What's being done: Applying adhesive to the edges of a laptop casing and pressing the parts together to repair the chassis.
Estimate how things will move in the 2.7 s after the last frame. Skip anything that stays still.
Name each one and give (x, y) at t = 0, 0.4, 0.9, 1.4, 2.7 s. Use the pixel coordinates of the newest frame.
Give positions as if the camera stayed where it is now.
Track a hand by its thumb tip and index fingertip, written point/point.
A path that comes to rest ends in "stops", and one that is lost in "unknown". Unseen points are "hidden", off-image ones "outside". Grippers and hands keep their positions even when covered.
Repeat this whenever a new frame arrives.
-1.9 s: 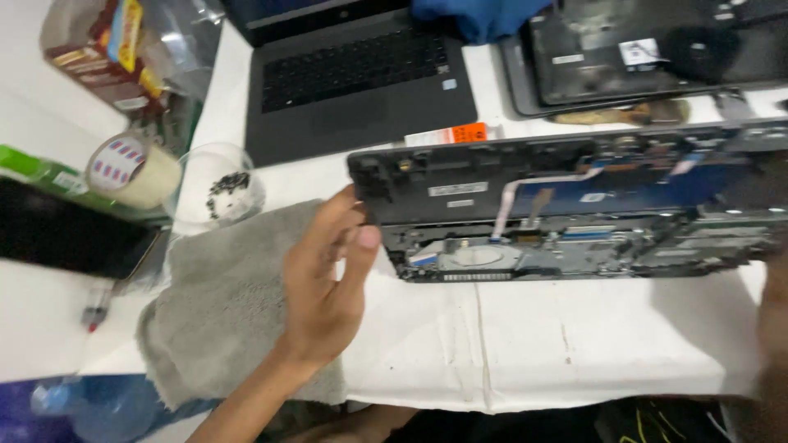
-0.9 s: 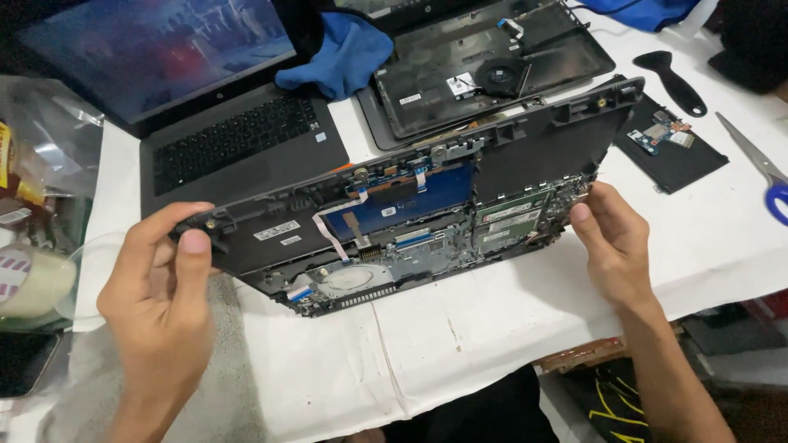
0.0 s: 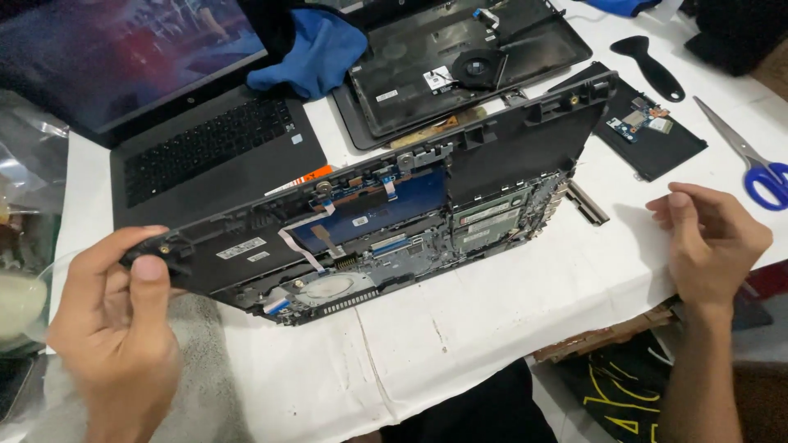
left hand: (150, 259)/(151, 235) (151, 260)/(153, 235) (153, 261)/(157, 237) (151, 261)/(158, 235) (152, 263)/(167, 233)
right hand: (681, 187)/(674, 186) (695, 188)/(685, 183) (676, 191)/(672, 183) (678, 186)/(673, 194) (610, 211)/(593, 174)

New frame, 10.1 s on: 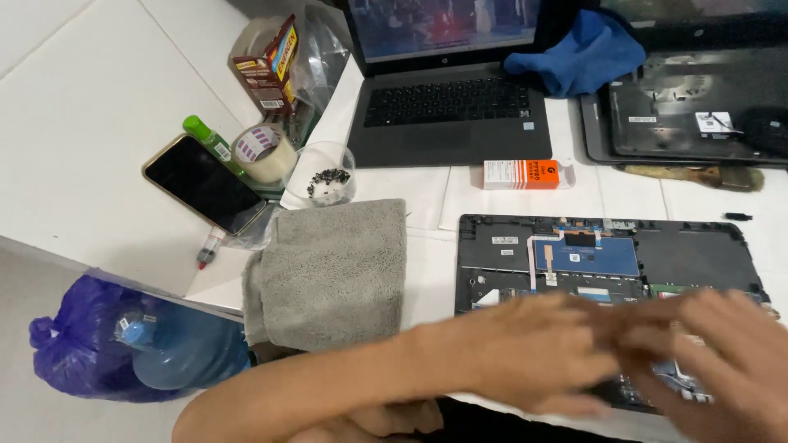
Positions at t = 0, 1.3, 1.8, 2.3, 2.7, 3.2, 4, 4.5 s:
opened laptop chassis with exposed motherboard: (603, 293) (603, 293) (603, 293) (603, 293) (603, 293) (603, 293) (604, 318) (586, 323)
orange and white adhesive box: (522, 175) (526, 180) (548, 186) (585, 294) (537, 363) (547, 289) (559, 197) (559, 197)
left hand: (604, 407)/(607, 367) (507, 172)/(532, 159) (526, 220)/(536, 163) (479, 260)/(498, 206) (481, 256)/(470, 215) (475, 256)/(470, 218) (474, 251)/(465, 212) (487, 235)/(470, 212)
right hand: (631, 363)/(625, 338) (558, 219)/(565, 202) (586, 204)/(580, 171) (603, 320)/(575, 264) (553, 364)/(522, 342) unknown

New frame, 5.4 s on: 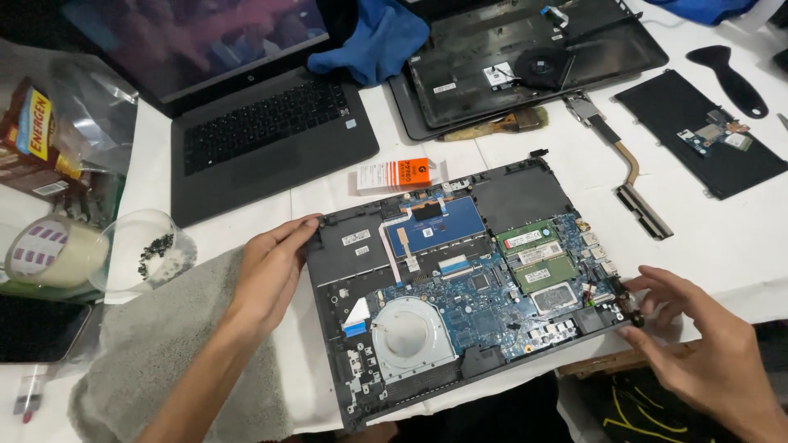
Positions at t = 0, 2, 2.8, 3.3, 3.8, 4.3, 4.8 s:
opened laptop chassis with exposed motherboard: (458, 277) (490, 231) (486, 232) (488, 233) stops
black plastic scraper: (728, 79) (481, 371) (306, 396) (318, 394) (336, 384) (335, 368) (341, 387)
left hand: (313, 224)/(320, 212) (245, 195)/(278, 169) (229, 206)/(265, 176) (229, 200)/(266, 173) (231, 202)/(264, 175) stops
right hand: (627, 336)/(644, 265) (488, 369)/(483, 355) (375, 382)/(368, 365) (372, 369)/(374, 364) (371, 358)/(385, 358) (374, 358)/(387, 360) (377, 360)/(384, 361)

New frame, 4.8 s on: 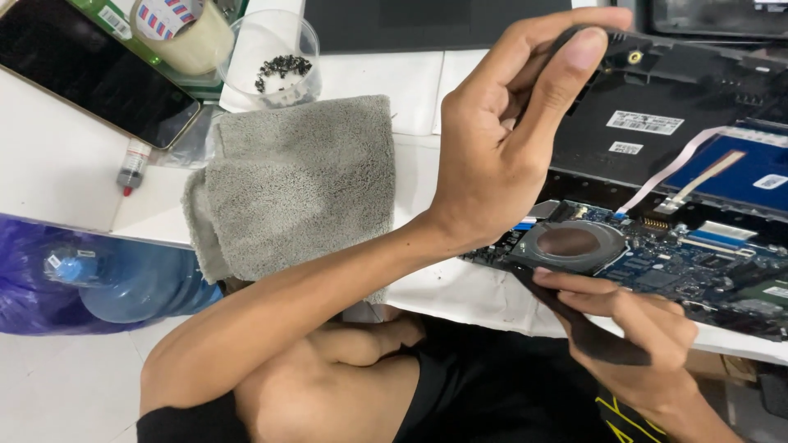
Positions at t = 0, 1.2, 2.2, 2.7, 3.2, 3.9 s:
opened laptop chassis with exposed motherboard: (712, 212) (737, 201) (619, 246) (594, 250) (607, 257) (607, 240)
black plastic scraper: (581, 325) (724, 330) hidden hidden outside outside
left hand: (588, 52)/(624, 29) (598, 46)/(630, 16) (497, 84)/(501, 70) (471, 112)/(471, 103) (484, 106)/(494, 108) (518, 134)/(507, 110)
right hand: (548, 294)/(561, 300) (722, 335)/(765, 287) unknown

